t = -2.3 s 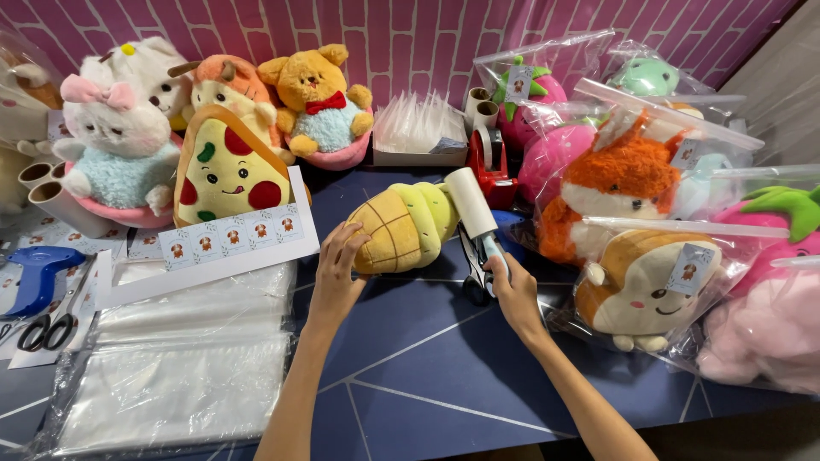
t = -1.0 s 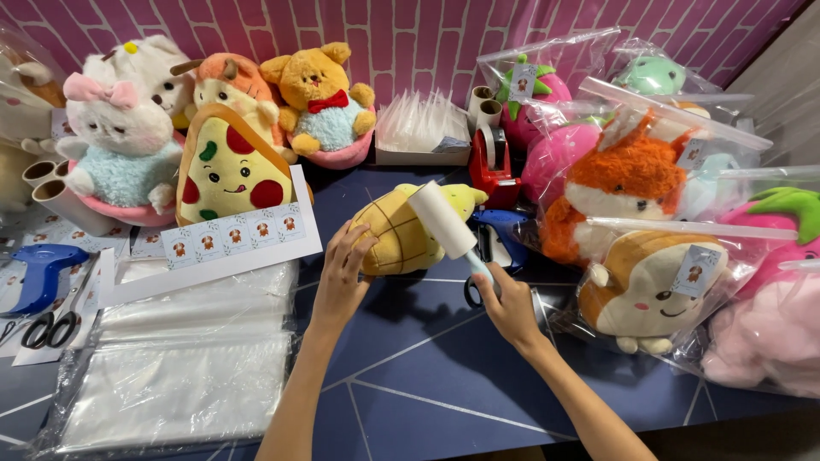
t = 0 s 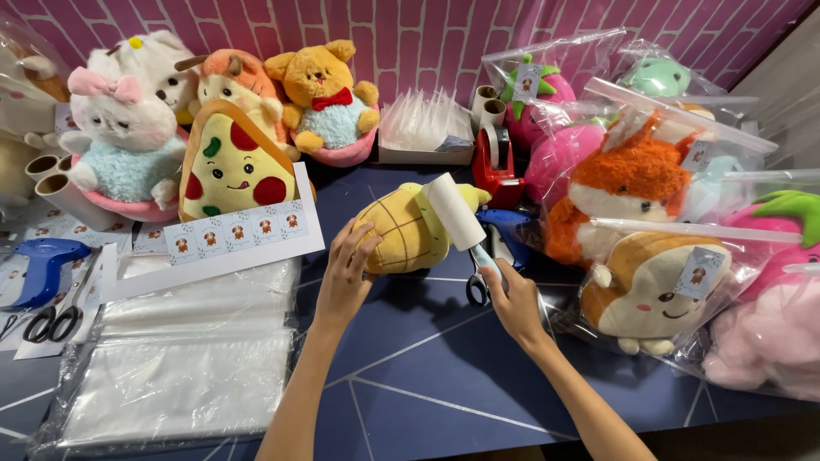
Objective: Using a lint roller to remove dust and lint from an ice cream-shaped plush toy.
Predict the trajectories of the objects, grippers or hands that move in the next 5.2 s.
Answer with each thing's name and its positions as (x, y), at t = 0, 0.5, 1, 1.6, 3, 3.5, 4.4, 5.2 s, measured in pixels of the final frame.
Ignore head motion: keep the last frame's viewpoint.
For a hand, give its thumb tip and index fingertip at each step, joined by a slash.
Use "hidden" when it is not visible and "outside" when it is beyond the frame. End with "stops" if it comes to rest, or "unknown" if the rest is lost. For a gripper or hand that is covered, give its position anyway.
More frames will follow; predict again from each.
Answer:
white lint roller with light blue handle: (459, 223) (476, 214) (467, 217) (483, 214) (460, 222) (430, 243) (482, 213) (460, 224)
left hand: (377, 268)/(381, 241) (379, 268)/(381, 239) (376, 268)/(377, 240) (382, 247)/(335, 213) (378, 257)/(350, 219) (374, 259)/(356, 219) (368, 261)/(348, 221) (366, 260)/(346, 224)
right hand: (485, 269)/(480, 276) (494, 261)/(486, 271) (488, 264)/(484, 273) (498, 261)/(491, 273) (480, 274)/(482, 274) (463, 289)/(470, 284) (496, 263)/(490, 275) (478, 274)/(483, 277)

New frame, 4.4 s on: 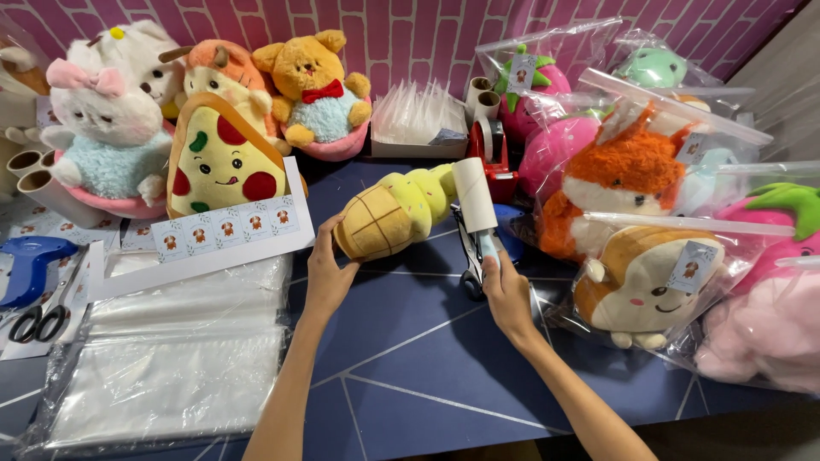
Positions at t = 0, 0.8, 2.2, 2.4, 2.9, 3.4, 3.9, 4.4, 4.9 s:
white lint roller with light blue handle: (477, 207) (454, 218) (460, 217) (417, 247) (422, 241) (431, 236) (443, 225) (440, 226) (448, 221)
left hand: (361, 256)/(341, 216) (359, 255)/(339, 218) (364, 257)/(349, 218) (367, 254)/(349, 217) (375, 255)/(356, 215) stops
right hand: (490, 258)/(485, 270) (473, 269)/(477, 272) (478, 266)/(479, 274) (457, 287)/(463, 279) (455, 287)/(463, 280) (459, 283)/(466, 272) (464, 275)/(468, 267) (463, 276)/(465, 269) (467, 272)/(472, 270)

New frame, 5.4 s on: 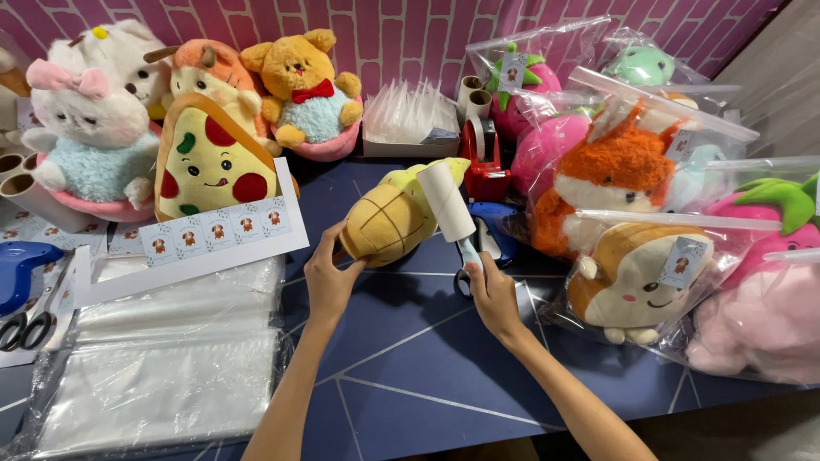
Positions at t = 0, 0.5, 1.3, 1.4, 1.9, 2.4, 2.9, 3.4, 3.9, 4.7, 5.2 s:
white lint roller with light blue handle: (451, 214) (446, 215) (444, 217) (441, 220) (385, 268) (384, 269) (387, 268) (402, 252) (452, 214) (434, 225) (448, 216)
left hand: (368, 257)/(344, 217) (364, 257)/(350, 222) (366, 252)/(343, 230) (379, 257)/(326, 219) (376, 258)/(334, 220) (371, 255)/(334, 225) (379, 260)/(339, 222) (382, 262)/(342, 214) (370, 265)/(337, 222) stops
right hand: (472, 265)/(469, 272) (470, 267)/(467, 271) (467, 265)/(467, 276) (464, 269)/(464, 279) (429, 301)/(438, 295) (428, 300)/(439, 295) (430, 301)/(440, 295) (439, 294)/(450, 289) (470, 265)/(470, 275) (464, 270)/(472, 269) (471, 260)/(477, 268)

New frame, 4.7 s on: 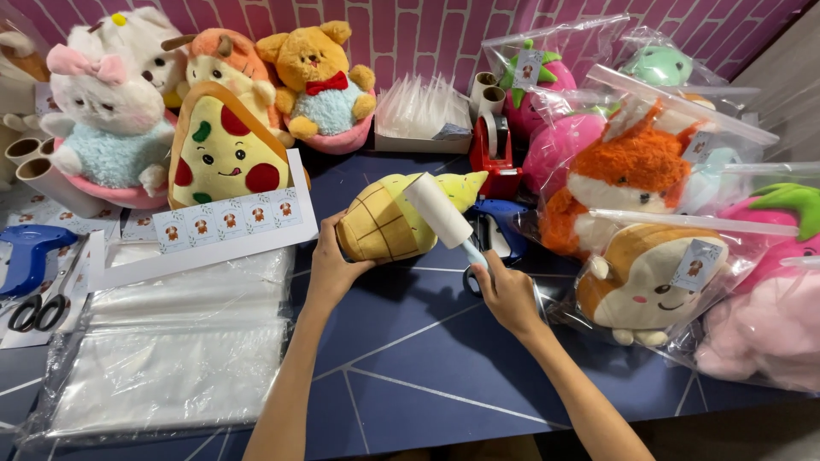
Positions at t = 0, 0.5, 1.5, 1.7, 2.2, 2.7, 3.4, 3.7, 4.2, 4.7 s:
white lint roller with light blue handle: (445, 222) (459, 213) (466, 211) (419, 243) (438, 226) (440, 225) (406, 254) (450, 219) (456, 214) (429, 232)
left hand: (376, 261)/(345, 217) (374, 260)/(343, 218) (381, 258)/(346, 216) (385, 258)/(348, 214) stops
right hand: (474, 267)/(481, 266) (481, 258)/(486, 266) (486, 259)/(487, 260) (458, 284)/(460, 276) (465, 274)/(469, 278) (467, 274)/(470, 268) (447, 289)/(455, 286) (472, 268)/(473, 275) (478, 262)/(479, 273) (460, 276)/(470, 276)

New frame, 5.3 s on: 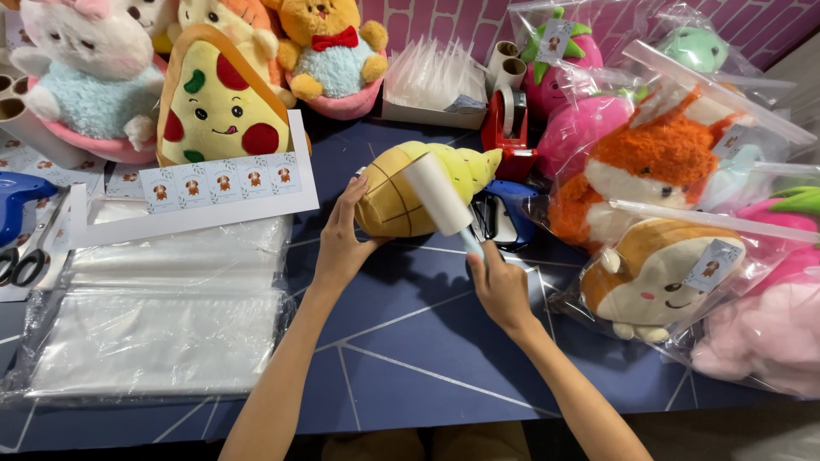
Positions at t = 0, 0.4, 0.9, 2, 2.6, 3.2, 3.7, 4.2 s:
white lint roller with light blue handle: (445, 206) (403, 237) (446, 206) (444, 207) (434, 212) (423, 221) (463, 196) (444, 206)
right hand: (471, 257)/(478, 242) (442, 280)/(451, 272) (468, 260)/(476, 254) (464, 261)/(474, 249) (461, 263)/(470, 259) (456, 270)/(463, 263) (476, 253)/(481, 249) (469, 256)/(477, 251)

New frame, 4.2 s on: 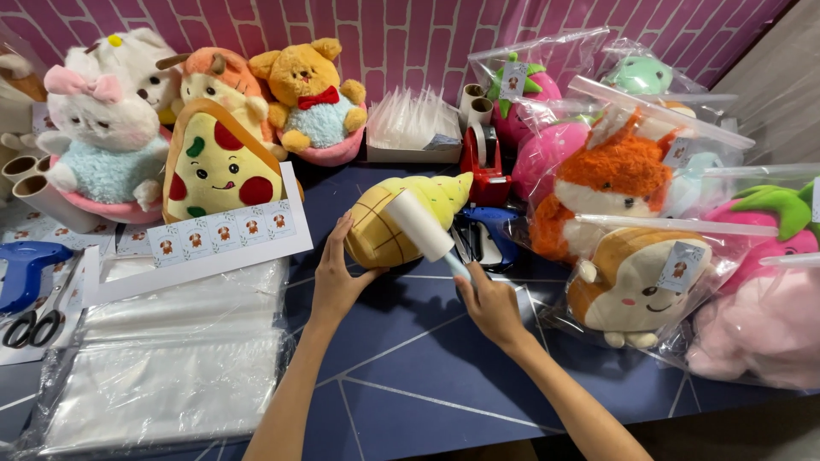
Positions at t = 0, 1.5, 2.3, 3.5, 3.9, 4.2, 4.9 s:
white lint roller with light blue handle: (428, 236) (440, 229) (408, 251) (418, 243) (401, 262) (431, 234) (448, 223)
left hand: (390, 269)/(353, 219) (379, 266)/(351, 219) (384, 265)/(350, 219) (378, 258)/(345, 231) (377, 257)/(341, 230) (384, 260)/(345, 228) (376, 265)/(346, 224)
right hand: (456, 280)/(463, 275) (462, 278)/(464, 276) (443, 293)/(451, 287) (452, 286)/(459, 278) (441, 297)/(448, 287) (456, 283)/(462, 274) (467, 273)/(470, 274)

